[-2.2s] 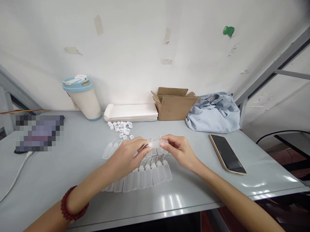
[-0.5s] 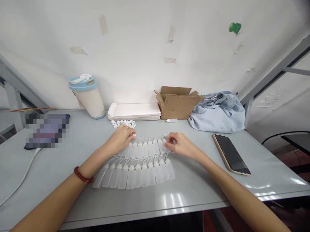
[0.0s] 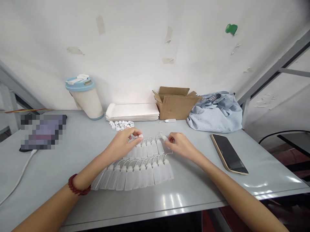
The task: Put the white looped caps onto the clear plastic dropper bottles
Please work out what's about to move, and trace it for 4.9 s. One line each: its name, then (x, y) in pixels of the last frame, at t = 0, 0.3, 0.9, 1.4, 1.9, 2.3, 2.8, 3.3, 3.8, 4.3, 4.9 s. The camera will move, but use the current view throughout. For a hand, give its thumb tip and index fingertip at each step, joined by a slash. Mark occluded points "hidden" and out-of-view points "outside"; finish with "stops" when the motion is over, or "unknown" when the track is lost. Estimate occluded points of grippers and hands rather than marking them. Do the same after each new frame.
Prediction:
clear plastic dropper bottle: (166, 139) (162, 139) (159, 148) (160, 147) (159, 149) (159, 150) (159, 149) (160, 146) stops
white looped cap: (140, 137) (148, 141) (152, 147) (152, 146) (152, 148) (153, 149) (152, 150) (151, 146) (152, 148) stops
left hand: (143, 137)/(141, 138) (151, 141)/(151, 142) (154, 146)/(155, 150) (154, 148)/(155, 147) (154, 150)/(155, 152) (154, 146)/(148, 162) (155, 149)/(152, 161) (151, 148)/(150, 156) (153, 146)/(148, 164) (153, 151)/(152, 155) (156, 151)/(149, 165)
right hand: (167, 142)/(170, 145) (162, 141)/(160, 145) (158, 146)/(159, 155) (161, 142)/(160, 144) (160, 144)/(160, 146) (160, 144)/(160, 147) (159, 146)/(160, 146) (160, 146)/(157, 146) (161, 147)/(155, 144) (162, 145)/(157, 147) (162, 146)/(158, 148)

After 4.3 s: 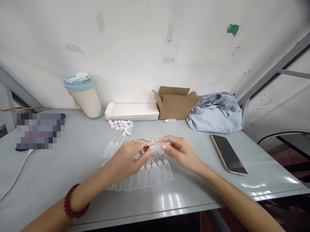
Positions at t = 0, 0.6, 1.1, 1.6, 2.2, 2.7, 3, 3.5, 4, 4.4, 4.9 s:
clear plastic dropper bottle: (161, 146) (161, 147) (161, 146) (173, 122) (174, 124) stops
white looped cap: (152, 148) (153, 149) (153, 148) (168, 121) (170, 124) stops
clear plastic dropper bottle: (160, 147) (160, 147) (160, 147) (160, 147) (160, 147) (160, 147) (160, 147) (161, 142) (157, 139) (158, 142) (157, 144)
white looped cap: hidden hidden hidden hidden (129, 132) (129, 133) (133, 130) (140, 134) (149, 141) stops
left hand: (153, 151)/(151, 155) (156, 151)/(149, 165) (151, 151)/(152, 152) (126, 130)/(128, 132) (130, 133)/(131, 132) (130, 133)/(130, 131) (133, 132)/(133, 130) (141, 136)/(141, 135) (149, 142)/(151, 141) (150, 142)/(150, 142) (150, 144)/(151, 144)
right hand: (162, 145)/(157, 147) (162, 147)/(158, 148) (159, 144)/(157, 148) (176, 124)/(174, 120) (179, 125)/(176, 123) (174, 128)/(171, 128) (166, 138)/(165, 143) (161, 144)/(167, 147) (159, 143)/(162, 142) (158, 146)/(158, 141) (159, 149)/(156, 144)

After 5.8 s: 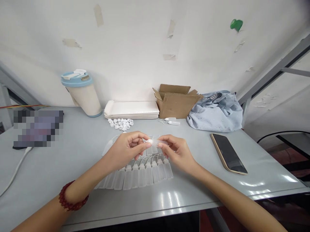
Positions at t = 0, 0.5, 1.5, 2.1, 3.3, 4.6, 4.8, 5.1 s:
clear plastic dropper bottle: (157, 142) (157, 142) (159, 146) (157, 146) (160, 148) (159, 145) (165, 130) (172, 122)
white looped cap: (150, 142) (151, 141) (151, 144) (150, 144) (154, 150) (152, 145) (160, 128) (168, 120)
left hand: (151, 143)/(150, 144) (151, 138)/(146, 150) (150, 147)/(152, 147) (152, 143)/(142, 158) (152, 148)/(154, 151) (153, 147)/(150, 155) (138, 135)/(138, 138) (123, 131)/(127, 132)
right hand: (159, 144)/(157, 145) (159, 141)/(157, 146) (160, 141)/(161, 152) (161, 146)/(156, 144) (162, 138)/(166, 154) (160, 144)/(156, 148) (169, 129)/(163, 131) (175, 124)/(173, 122)

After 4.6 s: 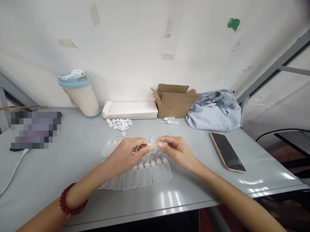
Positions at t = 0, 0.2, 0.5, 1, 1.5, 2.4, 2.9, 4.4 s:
clear plastic dropper bottle: (157, 145) (163, 130) (171, 122) (173, 125) stops
white looped cap: (150, 145) (158, 128) (167, 120) (168, 124) stops
clear plastic dropper bottle: hidden (153, 146) (153, 146) (153, 146) (153, 146) (154, 143) (153, 145) (159, 148)
white looped cap: (124, 133) (124, 133) (124, 133) (124, 134) (127, 135) (140, 135) (147, 140) (151, 147)
left hand: (152, 146)/(149, 155) (136, 135)/(136, 138) (121, 132)/(126, 132) (123, 134)/(128, 135) (124, 135)/(130, 137) (142, 136)/(142, 135) (148, 140)/(151, 140) (152, 146)/(152, 151)
right hand: (158, 144)/(155, 148) (167, 129)/(162, 131) (174, 124)/(172, 122) (174, 126)/(172, 123) (169, 129)/(166, 127) (156, 144)/(153, 144) (156, 154)/(154, 156) (158, 144)/(162, 145)

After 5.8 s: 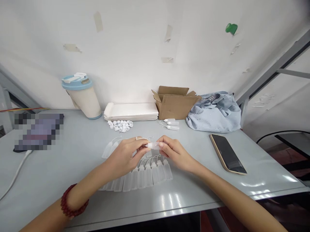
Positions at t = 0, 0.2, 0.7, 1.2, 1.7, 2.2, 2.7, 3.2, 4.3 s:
clear plastic dropper bottle: (155, 146) (157, 145) (158, 146) (158, 148) (161, 137) (171, 131) (175, 130) stops
white looped cap: (149, 146) (151, 145) (150, 147) (152, 148) (155, 136) (166, 130) (170, 129) stops
white looped cap: hidden hidden hidden hidden hidden hidden (125, 131) (128, 130) (143, 142)
left hand: (149, 147)/(152, 149) (151, 146)/(149, 157) (152, 147)/(147, 161) (149, 150)/(151, 154) (139, 139)/(143, 138) (126, 131)/(129, 133) (124, 133)/(128, 133) (131, 132)/(130, 129) (144, 141)/(142, 142)
right hand: (159, 143)/(158, 150) (161, 142)/(158, 149) (159, 148)/(155, 147) (159, 143)/(161, 153) (163, 135)/(162, 142) (171, 132)/(169, 129) (176, 132)/(174, 129) (177, 131)/(174, 128) (170, 171)/(182, 173)

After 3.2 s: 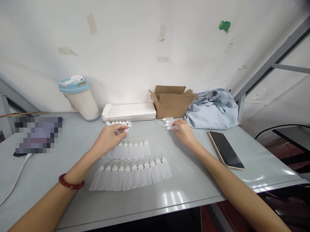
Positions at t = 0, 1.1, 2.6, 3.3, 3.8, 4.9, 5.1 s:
clear plastic dropper bottle: (166, 168) (169, 165) (160, 138) (161, 138) (167, 128) (156, 139) (155, 141)
white looped cap: (126, 131) (141, 142) hidden (185, 167) (185, 167) (146, 134) (146, 136)
left hand: (129, 132)/(128, 130) (142, 141)/(140, 142) (131, 133)/(135, 133) (146, 144)/(149, 145) (161, 161)/(167, 160) (148, 135)/(149, 126) (146, 136)/(147, 131)
right hand: (175, 129)/(172, 127) (168, 169)/(180, 171) (160, 142)/(157, 138) (159, 141)/(160, 137) (165, 129)/(166, 129) (154, 142)/(155, 138) (153, 145)/(155, 141)

